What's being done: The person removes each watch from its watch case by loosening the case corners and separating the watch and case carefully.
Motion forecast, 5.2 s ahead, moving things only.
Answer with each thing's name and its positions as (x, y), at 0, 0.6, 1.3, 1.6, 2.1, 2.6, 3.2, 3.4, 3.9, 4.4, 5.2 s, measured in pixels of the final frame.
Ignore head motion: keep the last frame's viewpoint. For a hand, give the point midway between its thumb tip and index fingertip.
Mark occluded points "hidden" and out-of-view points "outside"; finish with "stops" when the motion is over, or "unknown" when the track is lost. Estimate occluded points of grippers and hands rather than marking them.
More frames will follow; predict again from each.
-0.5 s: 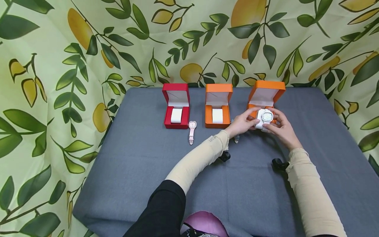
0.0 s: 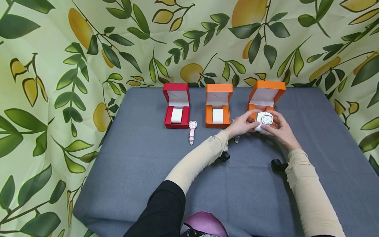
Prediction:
white wristwatch: (267, 120) (268, 120) (274, 120) (277, 120) (281, 122) (284, 128) (285, 127) (285, 127) (283, 125) (288, 126) (288, 126)
white watch cushion: (262, 122) (261, 122) (261, 122) (261, 123) (259, 122) (259, 122) (260, 124) (260, 124) (260, 124) (260, 122) (263, 113)
right hand: (268, 119) (269, 119) (276, 119) (279, 118) (285, 123) (290, 125) (292, 124) (292, 124) (291, 121) (270, 122) (272, 111)

